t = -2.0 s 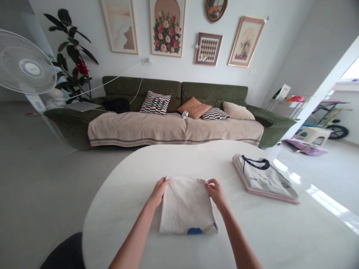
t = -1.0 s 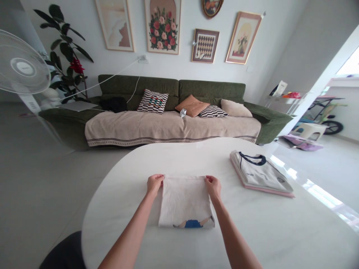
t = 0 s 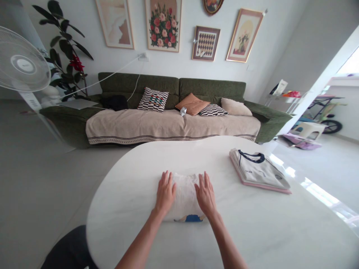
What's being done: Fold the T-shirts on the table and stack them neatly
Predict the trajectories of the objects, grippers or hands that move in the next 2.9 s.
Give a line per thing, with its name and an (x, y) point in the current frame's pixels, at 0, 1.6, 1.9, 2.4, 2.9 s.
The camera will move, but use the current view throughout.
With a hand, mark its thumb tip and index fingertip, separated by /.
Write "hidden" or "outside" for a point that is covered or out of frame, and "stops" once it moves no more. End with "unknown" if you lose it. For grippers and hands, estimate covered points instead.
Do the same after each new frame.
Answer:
white T-shirt with colorful print: (186, 197) (182, 203) (182, 174) (197, 204) (195, 217)
left hand: (174, 186)/(171, 176) (163, 191)/(167, 191) (158, 189)/(177, 192) (176, 211)/(174, 203) (175, 199)/(171, 195)
right hand: (198, 187)/(200, 177) (187, 184)/(181, 181) (205, 167)/(191, 166) (225, 210)/(225, 210) (216, 204)/(217, 206)

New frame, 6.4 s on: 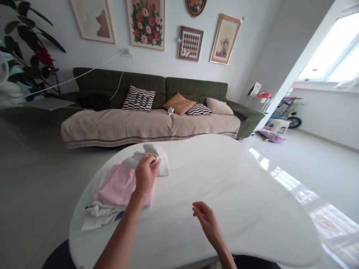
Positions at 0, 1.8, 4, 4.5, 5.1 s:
light grey T-shirt: (153, 160) (235, 142) (200, 190) stops
left hand: (158, 165)/(158, 167) (173, 111)/(174, 113) (197, 220)/(198, 205) unknown
right hand: (196, 208)/(193, 206) (274, 177)/(276, 176) unknown

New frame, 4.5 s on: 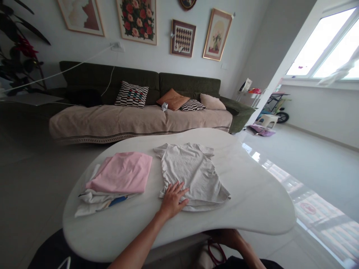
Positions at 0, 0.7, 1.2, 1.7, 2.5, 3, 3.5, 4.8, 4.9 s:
light grey T-shirt: (190, 174) (190, 174) (190, 174) (190, 174) (190, 174) (190, 174) (190, 174) (201, 132) (214, 129)
right hand: (213, 234)/(213, 225) (212, 254)/(218, 233) (211, 258)/(218, 239) (210, 258)/(216, 238) unknown

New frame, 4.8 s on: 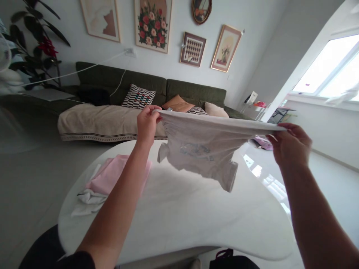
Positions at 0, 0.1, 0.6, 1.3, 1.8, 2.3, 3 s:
light grey T-shirt: (202, 146) (215, 145) (195, 191) (195, 191) (195, 191) (195, 191) (190, 186)
left hand: (157, 114)/(160, 112) (160, 136)/(162, 133) (175, 192)/(180, 189) (184, 182)/(183, 172) (184, 181)/(182, 172) (174, 171)/(170, 170) (174, 160)/(174, 157)
right hand: (277, 130)/(281, 128) (280, 148)/(288, 147) (247, 217)/(243, 214) (210, 164)/(209, 165) (213, 168)/(213, 162) unknown

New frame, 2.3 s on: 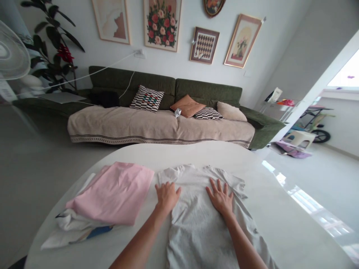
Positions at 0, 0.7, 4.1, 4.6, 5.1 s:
light grey T-shirt: (202, 218) (203, 216) (216, 224) (214, 223) (212, 223)
left hand: (181, 187)/(176, 184) (181, 171)/(182, 167) (184, 158)/(186, 155) (173, 164)/(174, 164) (184, 176)/(184, 168)

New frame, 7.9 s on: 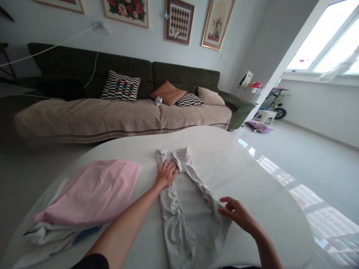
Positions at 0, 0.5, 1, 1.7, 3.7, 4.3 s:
light grey T-shirt: (190, 207) (185, 206) (185, 204) (183, 200) (183, 205) (183, 205)
right hand: (220, 208)/(220, 205) (217, 246)/(204, 233) (212, 239)/(208, 239) (206, 229)/(203, 230) (193, 256)/(197, 228) (195, 257)/(197, 228)

